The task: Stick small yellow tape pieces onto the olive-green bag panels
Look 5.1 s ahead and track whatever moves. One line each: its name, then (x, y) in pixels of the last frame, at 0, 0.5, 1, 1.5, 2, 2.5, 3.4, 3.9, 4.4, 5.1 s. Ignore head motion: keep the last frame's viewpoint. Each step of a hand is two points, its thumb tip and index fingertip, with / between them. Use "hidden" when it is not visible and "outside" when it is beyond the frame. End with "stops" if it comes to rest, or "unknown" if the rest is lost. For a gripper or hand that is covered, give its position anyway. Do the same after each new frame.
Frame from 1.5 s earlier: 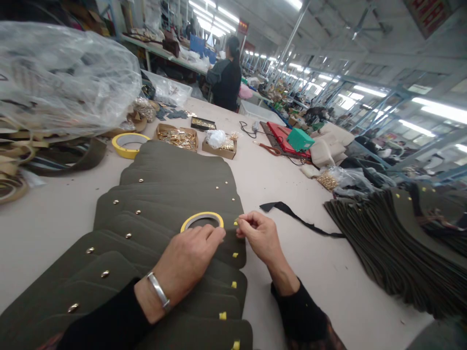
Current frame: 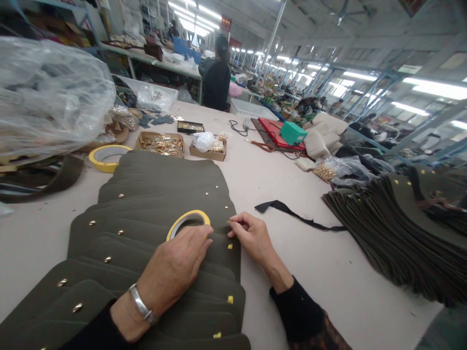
yellow tape roll: (188, 231) (186, 228) (186, 228) (186, 229) (183, 229) (183, 232) (189, 226) (184, 225) (181, 227) (179, 229)
small yellow tape piece: (229, 222) (232, 233) (229, 238) (230, 237) hidden hidden hidden hidden hidden hidden
left hand: (208, 243)/(213, 233) (204, 239)/(210, 236) (204, 241)/(209, 239) (204, 240)/(210, 238) (200, 240)/(209, 237) (200, 243)/(210, 222) (206, 239)/(210, 243) (200, 240)/(204, 243) (195, 240)/(203, 243) (196, 241)/(200, 245)
right hand: (231, 224)/(228, 224) (233, 227)/(233, 229) (235, 235)/(231, 240) (237, 239)/(231, 242) (234, 241)/(231, 248) (217, 240)/(207, 234) (222, 221)/(224, 226) (224, 219)/(223, 224) (228, 218)/(224, 219) (224, 215)/(219, 210)

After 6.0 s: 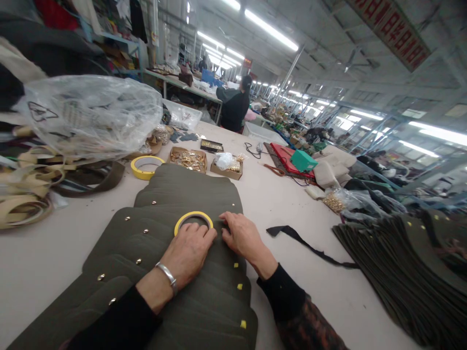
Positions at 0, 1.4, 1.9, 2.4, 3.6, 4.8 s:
yellow tape roll: (194, 228) (203, 243) (208, 241) (211, 239) (200, 241) (208, 244)
left hand: (210, 241)/(212, 242) (216, 253)/(230, 230) (220, 255)/(228, 246) (225, 253)/(226, 259) (213, 257)/(218, 262) (221, 258)/(229, 254)
right hand: (228, 230)/(221, 220) (231, 250)/(223, 246) (232, 254)/(225, 259) (236, 242)/(236, 247) (236, 255)/(233, 260) (233, 257)/(226, 261)

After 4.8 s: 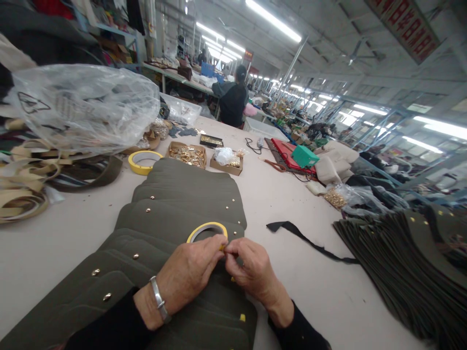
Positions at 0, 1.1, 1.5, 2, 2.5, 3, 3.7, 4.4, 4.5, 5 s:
yellow tape roll: (207, 239) (205, 237) (204, 237) (200, 242) (205, 238) (202, 237) (202, 229) stops
left hand: (220, 253)/(228, 250) (215, 255)/(221, 259) (215, 253)/(221, 258) (220, 253)/(220, 258) (221, 251)/(231, 230) (217, 249)/(221, 254) (213, 242)/(217, 245) (211, 245)/(216, 248) stops
right hand: (232, 252)/(225, 256) (237, 233)/(234, 238) (242, 233)/(238, 234) (240, 241)/(236, 248) (232, 250)/(224, 245) (233, 251)/(227, 254) (234, 240)/(235, 246) (235, 240)/(232, 233) (236, 243)/(232, 246) (233, 242)/(232, 252)

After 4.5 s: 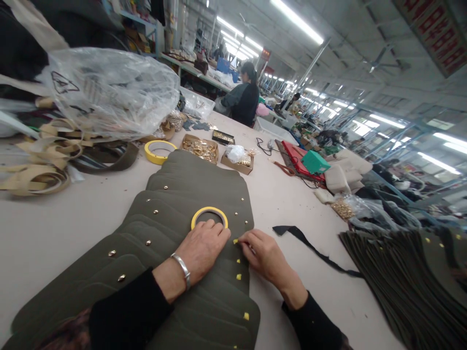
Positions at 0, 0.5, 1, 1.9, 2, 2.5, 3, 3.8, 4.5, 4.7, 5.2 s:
yellow tape roll: (209, 224) (209, 225) (214, 229) (210, 223) (210, 224) (208, 224) (207, 224) (216, 225) (217, 217) (213, 213) (215, 219)
left hand: (219, 240)/(223, 243) (221, 240)/(223, 245) (226, 241)/(238, 221) (224, 238)/(226, 244) (220, 240)/(224, 244) (220, 240)/(222, 245) (217, 238)/(222, 241) (231, 237)/(236, 220) (234, 229)/(235, 232) (228, 224)/(228, 227) (229, 231)/(230, 235)
right hand: (242, 241)/(238, 243) (240, 240)/(238, 250) (239, 242)/(231, 236) (242, 222)/(240, 226) (241, 222)/(239, 226) (241, 222)/(240, 215) (240, 223)/(236, 228) (238, 237)/(231, 239) (252, 226)/(251, 229) (252, 227)/(251, 230) (249, 231)/(245, 235)

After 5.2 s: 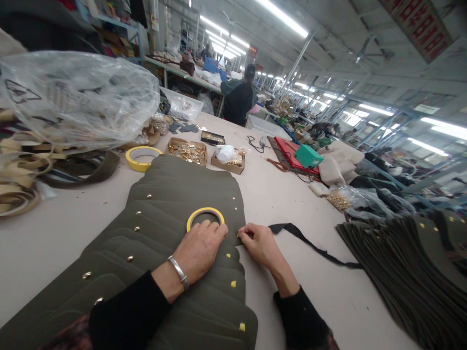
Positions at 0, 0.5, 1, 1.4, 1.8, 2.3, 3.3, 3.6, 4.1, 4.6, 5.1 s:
left hand: (221, 236)/(223, 240) (218, 235)/(219, 237) (216, 231)/(219, 236) (219, 234)/(231, 215) (217, 237)/(226, 227) (223, 233)/(225, 240) (211, 237)/(217, 241) (215, 235)/(217, 239) (219, 235)/(227, 227) (218, 237)/(226, 233) (224, 236)/(225, 243)
right hand: (243, 234)/(239, 238) (245, 237)/(241, 239) (244, 243)/(240, 252) (237, 235)/(230, 229) (229, 237)/(223, 241) (236, 227)/(234, 230) (240, 226)/(236, 227) (237, 224)/(233, 230) (236, 233)/(229, 230) (230, 236)/(223, 240) (235, 231)/(232, 234)

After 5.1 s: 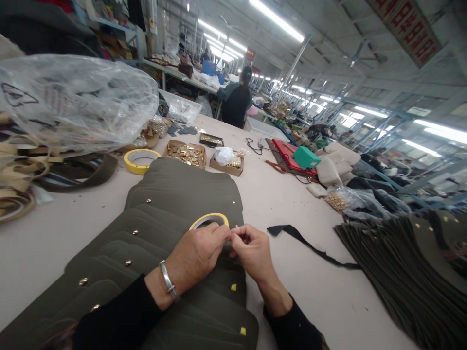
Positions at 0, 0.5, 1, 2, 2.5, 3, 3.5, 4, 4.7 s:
yellow tape roll: (209, 229) (203, 228) (203, 228) (204, 224) (208, 227) (207, 228) (203, 223) (201, 223) (198, 224)
left hand: (223, 239)/(225, 246) (214, 243)/(219, 246) (215, 242)/(219, 246) (220, 232)/(231, 218) (220, 236)/(226, 236) (225, 232)/(226, 238) (213, 236)/(218, 239) (212, 237)/(217, 241) (213, 235)/(215, 237)
right hand: (235, 234)/(232, 237) (238, 226)/(237, 230) (241, 227)/(237, 228) (236, 232)/(229, 227) (232, 236)/(225, 240) (234, 235)/(230, 237) (241, 222)/(241, 226) (240, 221)/(239, 215) (238, 220)/(236, 221)

